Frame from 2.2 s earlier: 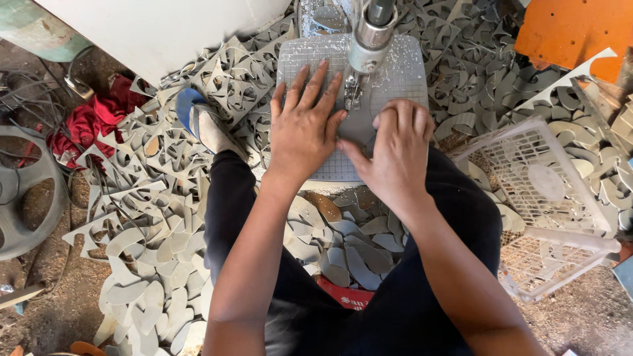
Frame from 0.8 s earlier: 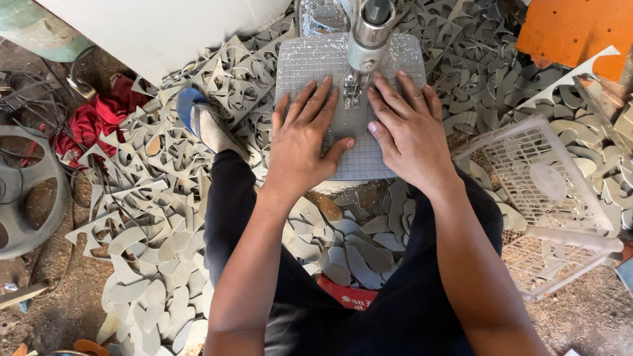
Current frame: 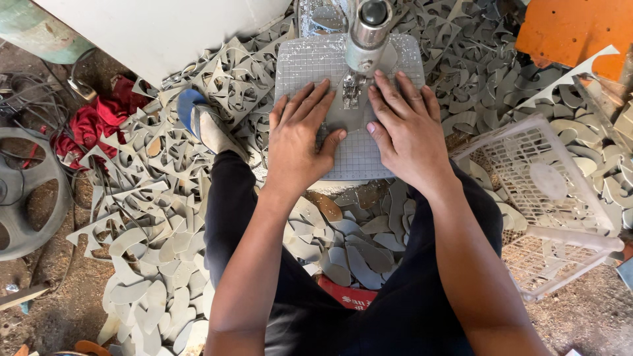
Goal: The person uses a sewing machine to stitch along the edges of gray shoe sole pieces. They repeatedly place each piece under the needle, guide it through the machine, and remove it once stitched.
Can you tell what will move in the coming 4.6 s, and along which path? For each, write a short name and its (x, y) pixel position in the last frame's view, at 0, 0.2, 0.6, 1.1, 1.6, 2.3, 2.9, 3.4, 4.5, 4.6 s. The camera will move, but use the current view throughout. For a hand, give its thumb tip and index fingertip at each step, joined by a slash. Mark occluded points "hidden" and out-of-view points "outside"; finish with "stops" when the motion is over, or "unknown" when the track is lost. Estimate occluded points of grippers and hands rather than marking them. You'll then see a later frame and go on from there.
curved gray shoe sole piece: (360, 109) (360, 108) (359, 105) (360, 101) (360, 98) (359, 93) (359, 90) (360, 85) (356, 74) (356, 71)
left hand: (341, 136)/(331, 93) (341, 135)/(331, 93) (341, 130)/(330, 91) (337, 126)/(332, 93) (336, 123)/(331, 88) (334, 117)/(337, 90) (335, 110)/(337, 84) (336, 108)/(337, 79) (332, 100)/(335, 75) (330, 95)/(331, 71)
right hand: (373, 124)/(372, 91) (373, 124)/(373, 91) (372, 124)/(374, 89) (373, 124)/(375, 88) (371, 124)/(375, 88) (371, 121)/(377, 86) (371, 120)/(378, 86) (374, 112)/(378, 83) stops

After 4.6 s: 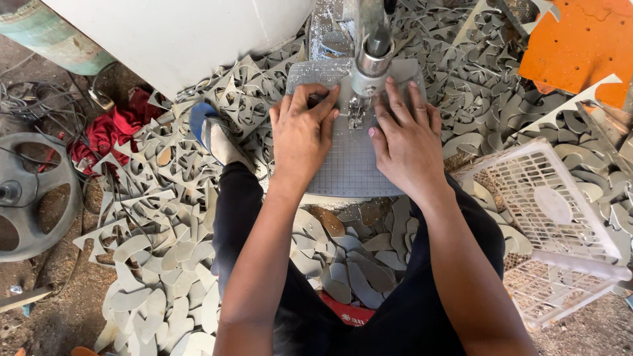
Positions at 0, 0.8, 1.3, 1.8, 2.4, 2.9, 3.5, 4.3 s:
curved gray shoe sole piece: (362, 92) (320, 135) (546, 198) hidden hidden hidden hidden hidden
curved gray shoe sole piece: hidden hidden hidden hidden (369, 270) (384, 211) (379, 190) (367, 160)
left hand: (336, 113)/(338, 91) (337, 184)/(325, 191) (360, 262)/(351, 254) (356, 257)/(355, 236) (355, 263)/(353, 255) (346, 199)/(349, 193) (340, 161)/(339, 146) (343, 182)/(337, 158)
right hand: (377, 129)/(381, 101) (346, 205)/(343, 176) (532, 239)/(560, 210) (382, 161)/(385, 147) (383, 161)/(384, 148) (417, 167)/(403, 158) (391, 193)/(391, 167) (388, 173)/(396, 151)

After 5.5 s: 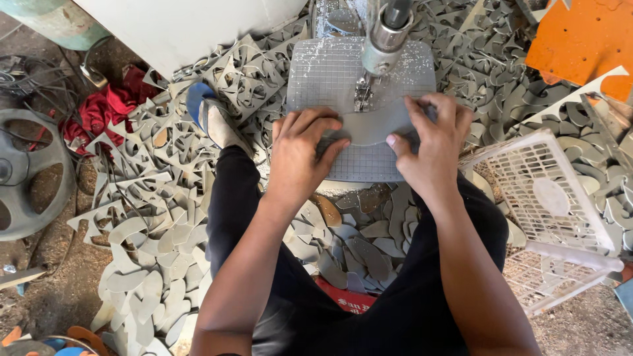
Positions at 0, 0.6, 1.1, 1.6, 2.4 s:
curved gray shoe sole piece: (371, 127) (372, 121) (371, 121) (369, 118) (363, 116)
left hand: (346, 146)/(338, 130) (347, 139)/(337, 124) (348, 137)/(336, 121) (345, 132)/(335, 113) (338, 119)/(320, 95)
right hand: (392, 142)/(405, 106) (393, 136)/(402, 97) (393, 134)/(402, 95) (390, 132)/(403, 94) (378, 134)/(415, 107)

